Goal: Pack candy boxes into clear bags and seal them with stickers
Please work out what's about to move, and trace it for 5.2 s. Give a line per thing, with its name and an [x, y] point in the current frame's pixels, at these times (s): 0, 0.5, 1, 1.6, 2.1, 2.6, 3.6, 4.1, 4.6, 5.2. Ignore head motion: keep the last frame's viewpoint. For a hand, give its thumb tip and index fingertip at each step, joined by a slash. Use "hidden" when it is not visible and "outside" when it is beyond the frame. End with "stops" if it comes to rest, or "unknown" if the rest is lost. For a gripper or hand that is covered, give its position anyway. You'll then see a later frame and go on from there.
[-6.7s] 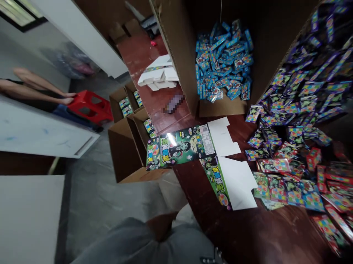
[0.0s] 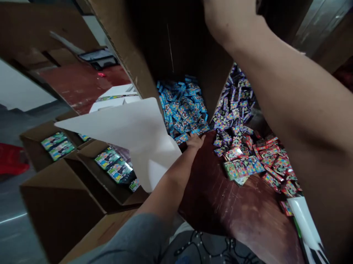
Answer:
cardboard bin of blue candy boxes: [179, 92] [186, 105] [196, 122] stops
clear bag filled with candy boxes: [244, 167] [244, 167] [249, 166] [218, 186] [213, 184] [219, 189] [231, 215] [234, 219] [234, 200] [217, 195]
clear bag filled with candy boxes: hidden hidden hidden [246, 170] [258, 206] [231, 198] [250, 220] [249, 220] [238, 206] [219, 202]

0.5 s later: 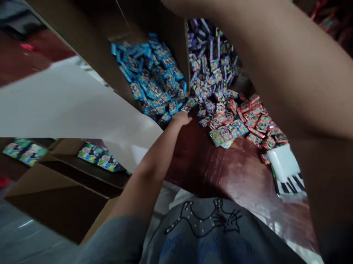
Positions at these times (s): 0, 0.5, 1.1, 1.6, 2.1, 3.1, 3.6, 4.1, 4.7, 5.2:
green printed display box with white inside: [130, 138] [130, 138] [130, 138] [130, 138] [130, 138] [130, 138] [130, 138] [130, 138] [130, 138] [141, 139]
cardboard bin of blue candy boxes: [150, 72] [165, 92] stops
clear bag filled with candy boxes: [228, 133] [233, 131] [203, 155] [200, 154] [206, 157] [216, 176] [221, 178] [220, 163] [202, 162] [138, 131]
clear bag filled with candy boxes: hidden hidden [229, 135] [240, 163] [217, 162] [234, 175] [232, 176] [223, 167] [205, 167] [140, 135]

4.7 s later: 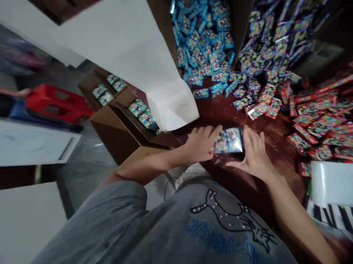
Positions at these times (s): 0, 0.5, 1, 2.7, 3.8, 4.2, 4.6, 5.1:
green printed display box with white inside: [170, 99] [171, 103] [172, 99] [158, 96] stops
clear bag filled with candy boxes: [222, 139] [171, 93] [183, 110] [168, 112] stops
clear bag filled with candy boxes: [223, 145] [172, 97] [184, 117] [172, 117] stops
white sticker sheet: [334, 183] [334, 183] [334, 183] [293, 184] [279, 155] stops
clear bag with green printed card: hidden hidden hidden hidden [271, 169] [239, 152] [227, 155] [222, 141]
left hand: [210, 147]/[216, 123] [166, 97]/[171, 85] [183, 124]/[179, 103] [285, 183]/[290, 132] [280, 169]/[279, 165] [241, 151]/[244, 151] [232, 157]/[232, 152] [218, 121]/[207, 105]
right hand: [226, 161]/[243, 129] [186, 136]/[182, 125] [194, 126]/[197, 115] outside/[336, 200] [292, 168]/[290, 154] [251, 147]/[255, 140] [240, 150]/[238, 150] [226, 133]/[231, 134]

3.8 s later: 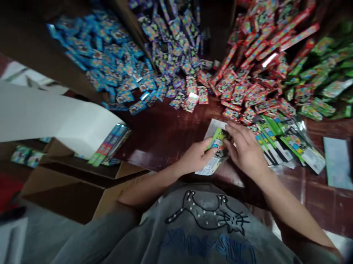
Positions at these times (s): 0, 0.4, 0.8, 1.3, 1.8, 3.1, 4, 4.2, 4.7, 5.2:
clear bag with green printed card: [214, 152] [186, 150] [178, 158] [174, 146] [173, 138] [173, 138] [187, 167] [189, 167] [192, 161] [193, 162]
small blue candy box: hidden hidden hidden hidden hidden [202, 177] [208, 170] [212, 171] hidden hidden
left hand: [218, 149]/[220, 145] [185, 149]/[190, 147] [179, 159]/[182, 153] [157, 130]/[141, 120] [163, 104]/[165, 85] [185, 167]/[204, 156] [193, 177]/[198, 155] [195, 176]/[201, 156] [200, 177]/[206, 154] [190, 109]/[197, 104]
right hand: [222, 145]/[217, 133] [188, 143]/[191, 134] [179, 150]/[181, 150] [174, 136]/[182, 135] [173, 114]/[179, 94] [217, 192]/[215, 154] [210, 191]/[212, 159] [218, 186]/[218, 162] [210, 183]/[210, 158] [312, 121]/[316, 110]

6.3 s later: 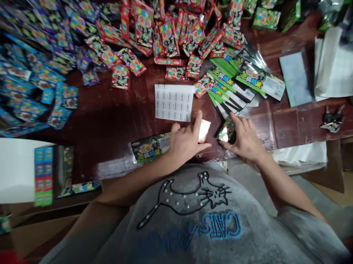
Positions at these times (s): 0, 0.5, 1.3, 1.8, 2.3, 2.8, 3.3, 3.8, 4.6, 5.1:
clear bag with green printed card: [154, 148] [154, 148] [154, 148] [161, 147] [162, 149] [166, 141] [168, 146] [155, 145] [148, 141] [155, 135]
small red candy box: [204, 131] [212, 137] [211, 142] [195, 134] [186, 143] hidden hidden hidden hidden hidden
small green candy box: [226, 131] [235, 132] [223, 143] [203, 137] [193, 142] [184, 130] hidden hidden hidden hidden
left hand: [208, 145]/[198, 116] [217, 146]/[211, 123] [210, 152]/[214, 119] [170, 156]/[168, 134] [175, 157]/[175, 134] [181, 151]/[168, 123] [166, 139]/[159, 122] [145, 129]/[147, 128] [148, 122]/[151, 123] [159, 122]/[159, 121]
right hand: [219, 142]/[230, 113] [230, 129]/[241, 126] [218, 159]/[215, 123] [197, 149]/[198, 123] [200, 155]/[189, 132] [194, 148]/[186, 122] [180, 130]/[187, 115] [170, 127]/[176, 118] [157, 121]/[163, 119] [155, 83]/[159, 84]

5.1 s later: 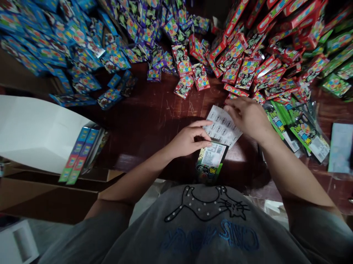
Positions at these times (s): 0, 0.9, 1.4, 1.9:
clear bag with green printed card: [210, 161] [211, 168] [206, 177] [213, 154]
left hand: [211, 145]/[210, 143] [211, 148]/[211, 145] [211, 158]/[202, 148] [196, 171]/[189, 155]
right hand: [224, 110]/[221, 109] [217, 150]/[208, 127] [214, 153]/[210, 127] [232, 152]/[253, 132]

